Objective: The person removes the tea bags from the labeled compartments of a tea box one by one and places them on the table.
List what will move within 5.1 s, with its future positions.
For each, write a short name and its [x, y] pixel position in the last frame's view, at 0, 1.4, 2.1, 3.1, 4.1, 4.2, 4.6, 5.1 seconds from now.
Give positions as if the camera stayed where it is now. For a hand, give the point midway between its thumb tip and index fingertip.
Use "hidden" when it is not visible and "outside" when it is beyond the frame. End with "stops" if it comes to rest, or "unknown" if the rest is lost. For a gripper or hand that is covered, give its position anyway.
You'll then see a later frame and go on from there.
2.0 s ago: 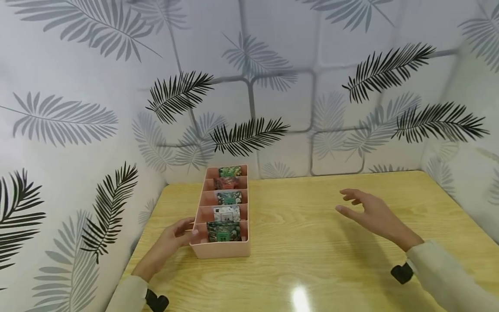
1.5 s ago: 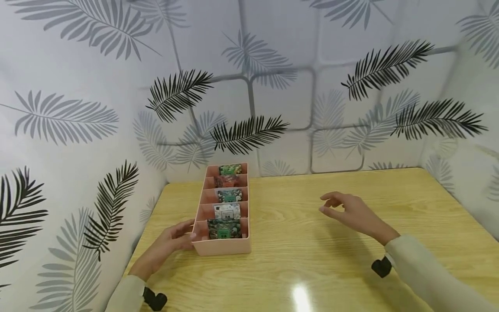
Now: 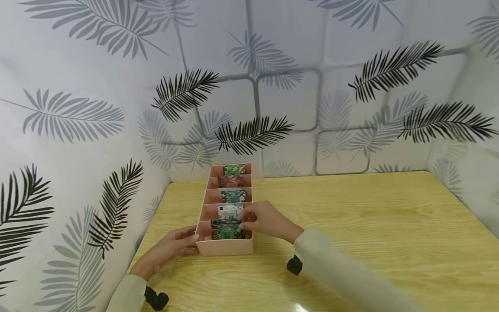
dark tea bag with green label: [226, 231] [225, 230] [233, 223] [247, 206] [268, 191] [269, 190] [272, 190] [273, 193]
right hand: [241, 218] [236, 226] [244, 207] [259, 190] [278, 178] stops

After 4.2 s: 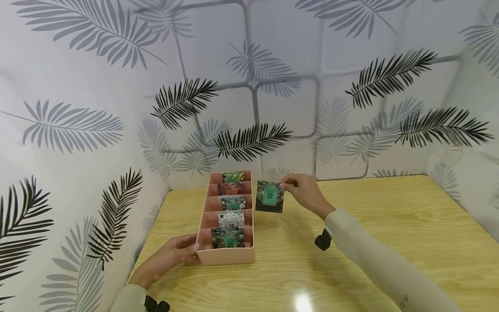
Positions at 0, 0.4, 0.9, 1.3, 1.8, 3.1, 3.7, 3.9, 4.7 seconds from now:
right hand: [279, 183] [280, 183] [280, 185] [280, 188] [279, 189] [286, 185] [272, 189] [267, 194] [246, 213]

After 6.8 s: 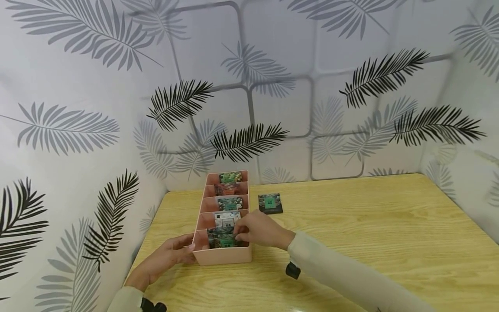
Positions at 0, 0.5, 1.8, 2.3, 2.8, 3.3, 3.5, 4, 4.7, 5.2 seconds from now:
dark tea bag with green label: [225, 238] [230, 236] [259, 207] [272, 201] [283, 195] [293, 194] [296, 195] [300, 199] [293, 199] [292, 201]
right hand: [237, 231] [237, 220] [267, 191] [280, 186] [290, 181] [299, 179] [301, 181] [305, 185] [300, 186] [300, 188]

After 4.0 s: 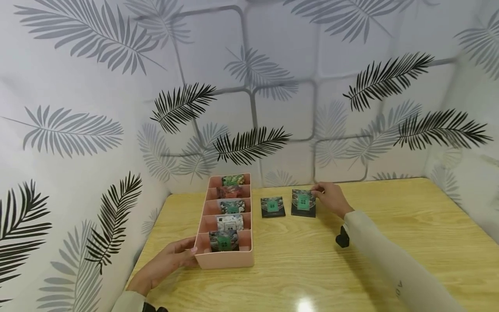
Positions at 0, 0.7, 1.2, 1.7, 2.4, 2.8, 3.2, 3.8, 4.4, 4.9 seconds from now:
dark tea bag with green label: [303, 203] [290, 202] [289, 204] [302, 210] stops
right hand: [308, 188] [302, 189] [303, 191] [305, 188] [294, 189] [281, 192] [269, 196] [248, 209] [237, 224] [236, 226]

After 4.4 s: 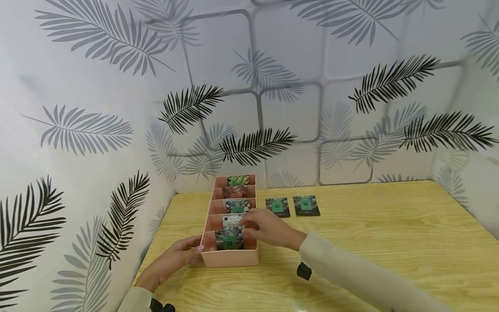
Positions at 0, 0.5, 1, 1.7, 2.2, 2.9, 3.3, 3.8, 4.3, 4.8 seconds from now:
dark tea bag with green label: [229, 240] [229, 240] [230, 241] [230, 241] [234, 232] [251, 223] [262, 215] [279, 210] [298, 206] [319, 203]
right hand: [242, 223] [241, 226] [241, 231] [241, 226] [246, 213] [260, 202] [271, 198] [287, 194] [303, 190] [323, 188]

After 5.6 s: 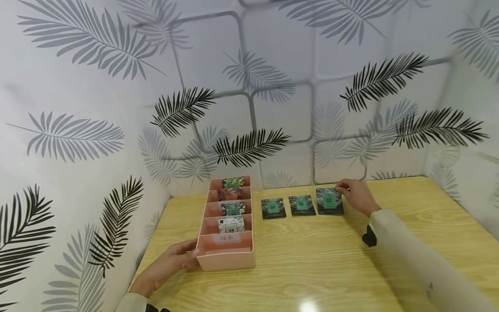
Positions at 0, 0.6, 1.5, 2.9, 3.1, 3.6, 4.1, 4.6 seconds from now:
right hand: [330, 186] [331, 188] [332, 187] [277, 191] [269, 193] [252, 203] [245, 214] [242, 217]

